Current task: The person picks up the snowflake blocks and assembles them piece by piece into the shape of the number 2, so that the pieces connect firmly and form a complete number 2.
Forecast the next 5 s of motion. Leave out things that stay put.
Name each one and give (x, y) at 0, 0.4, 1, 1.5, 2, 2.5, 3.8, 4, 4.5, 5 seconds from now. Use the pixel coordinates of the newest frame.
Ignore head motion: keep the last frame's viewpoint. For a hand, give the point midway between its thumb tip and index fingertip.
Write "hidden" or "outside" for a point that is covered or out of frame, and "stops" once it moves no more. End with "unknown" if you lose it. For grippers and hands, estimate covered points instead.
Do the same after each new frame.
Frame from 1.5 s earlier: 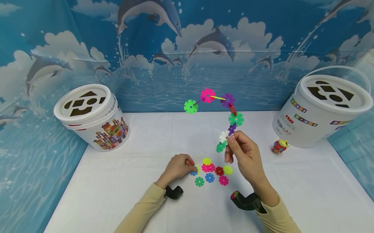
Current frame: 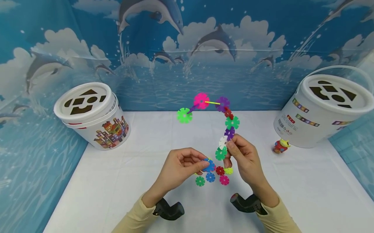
curved chain of multicolored snowflake blocks: (232, 122) (229, 124) (226, 127) (230, 131) (227, 127) (220, 122) (227, 111) (228, 111) (229, 111) (231, 109)
blue snowflake block: (209, 166) (208, 163) (208, 164) (206, 163) (207, 162) (204, 159) (215, 147) (215, 147) (216, 147) (219, 146)
left hand: (212, 163) (211, 161) (211, 163) (210, 163) (209, 162) (206, 161) (206, 166) (204, 167) (202, 171) (207, 165)
right hand: (233, 147) (228, 148) (225, 151) (224, 155) (224, 153) (214, 161) (225, 151) (225, 151) (227, 151) (228, 150)

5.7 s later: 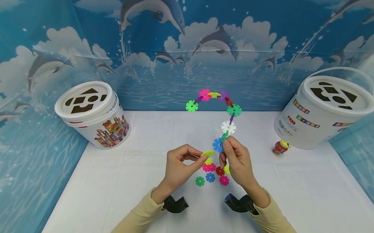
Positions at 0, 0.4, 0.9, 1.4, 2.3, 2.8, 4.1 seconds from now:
blue snowflake block: (219, 145) (215, 145) (213, 145) (212, 149) (212, 147) (210, 148) (209, 148)
left hand: (210, 158) (210, 159) (212, 160) (214, 164) (213, 162) (211, 158) (209, 162)
right hand: (227, 149) (224, 149) (221, 150) (222, 154) (221, 153) stops

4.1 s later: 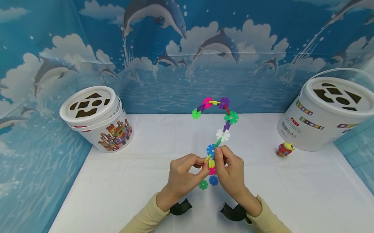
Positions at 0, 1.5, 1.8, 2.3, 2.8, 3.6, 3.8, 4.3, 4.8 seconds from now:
curved chain of multicolored snowflake blocks: (231, 117) (233, 115) (238, 118) (237, 118) (244, 113) stops
blue snowflake block: (211, 150) (213, 149) (213, 148) (214, 147) (220, 144) stops
yellow snowflake block: (208, 158) (210, 155) (209, 153) (209, 153) (215, 151) (216, 152) (215, 152) (214, 154) (215, 155)
green snowflake block: (203, 184) (203, 184) (203, 184) (203, 184) (203, 184) (203, 184) (204, 184) (204, 183) (206, 164)
left hand: (211, 164) (215, 161) (213, 159) (212, 159) (213, 159) (208, 187) (208, 185) (207, 183) (210, 166)
right hand: (220, 154) (222, 157) (223, 158) (222, 156) (229, 152) stops

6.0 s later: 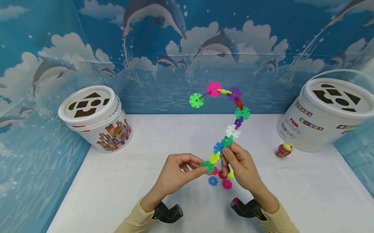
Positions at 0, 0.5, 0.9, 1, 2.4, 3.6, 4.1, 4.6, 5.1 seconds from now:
curved chain of multicolored snowflake blocks: (243, 113) (241, 114) (240, 114) (242, 115) (220, 121) (253, 122) (262, 119) (258, 117) (261, 115)
blue snowflake block: (219, 148) (218, 149) (216, 149) (216, 150) (204, 157) (219, 147) (226, 145) (225, 147) (228, 143)
yellow snowflake block: (214, 157) (214, 158) (213, 158) (212, 159) (203, 165) (210, 154) (217, 150) (216, 154) (220, 150)
green snowflake block: (207, 167) (207, 167) (207, 166) (207, 166) (198, 164) (203, 163) (207, 162) (208, 162) (204, 158)
left hand: (211, 167) (211, 167) (210, 167) (209, 167) (202, 160) (208, 161) (209, 164) (209, 163) (208, 160)
right hand: (229, 156) (228, 156) (227, 157) (227, 158) (214, 165) (225, 156) (232, 154) (231, 155) (235, 152)

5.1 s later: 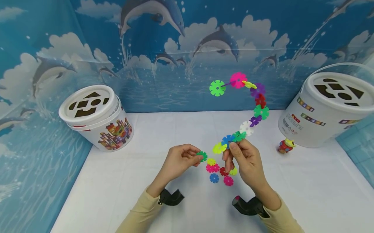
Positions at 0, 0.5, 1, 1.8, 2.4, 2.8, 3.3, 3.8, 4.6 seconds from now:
curved chain of multicolored snowflake blocks: (261, 112) (262, 110) (260, 111) (256, 112) (253, 115) (253, 119) (252, 118) (242, 116) (227, 102)
blue snowflake block: (228, 140) (229, 139) (227, 140) (226, 147) (221, 149) (220, 152) (219, 152) (217, 148) (207, 137)
yellow snowflake block: (220, 148) (221, 146) (220, 147) (218, 155) (215, 157) (214, 161) (214, 160) (211, 157) (201, 145)
green snowflake block: (202, 157) (197, 161) (194, 170) stops
pink snowflake block: (210, 168) (210, 168) (206, 165) (205, 163) (209, 164) (214, 168) (214, 165) (206, 165) (194, 155)
left hand: (208, 158) (208, 163) (212, 168) (211, 166) (212, 167) (210, 168) (210, 167) (208, 165) (199, 155)
right hand: (234, 150) (236, 147) (235, 149) (233, 154) (230, 159) (228, 162) (228, 162) (225, 157) (230, 156)

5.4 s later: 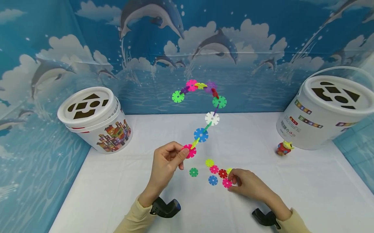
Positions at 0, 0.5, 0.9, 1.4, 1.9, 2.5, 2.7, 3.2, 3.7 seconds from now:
curved chain of multicolored snowflake blocks: (219, 102) (220, 104) (221, 104) (220, 105) (223, 107) (232, 115) (233, 116) (235, 116) (230, 108)
blue snowflake block: (201, 135) (201, 136) (202, 137) (200, 136) (201, 138) (207, 144) (208, 146) (208, 147) (205, 140)
yellow snowflake block: (195, 143) (196, 144) (196, 144) (195, 144) (196, 145) (201, 151) (201, 152) (200, 154) (198, 149)
pink snowflake block: (189, 151) (190, 152) (190, 152) (189, 152) (189, 154) (193, 159) (193, 160) (192, 161) (191, 156)
yellow snowflake block: (230, 171) (230, 174) (230, 173) (224, 167) (208, 153) (203, 158) (203, 159) (200, 161) (201, 155)
left hand: (194, 153) (194, 154) (194, 154) (192, 154) (192, 155) (197, 159) (197, 160) (197, 161) (195, 157)
right hand: (234, 185) (233, 180) (235, 174) (232, 167) (221, 153) (217, 161) (217, 164) (215, 168) (219, 156)

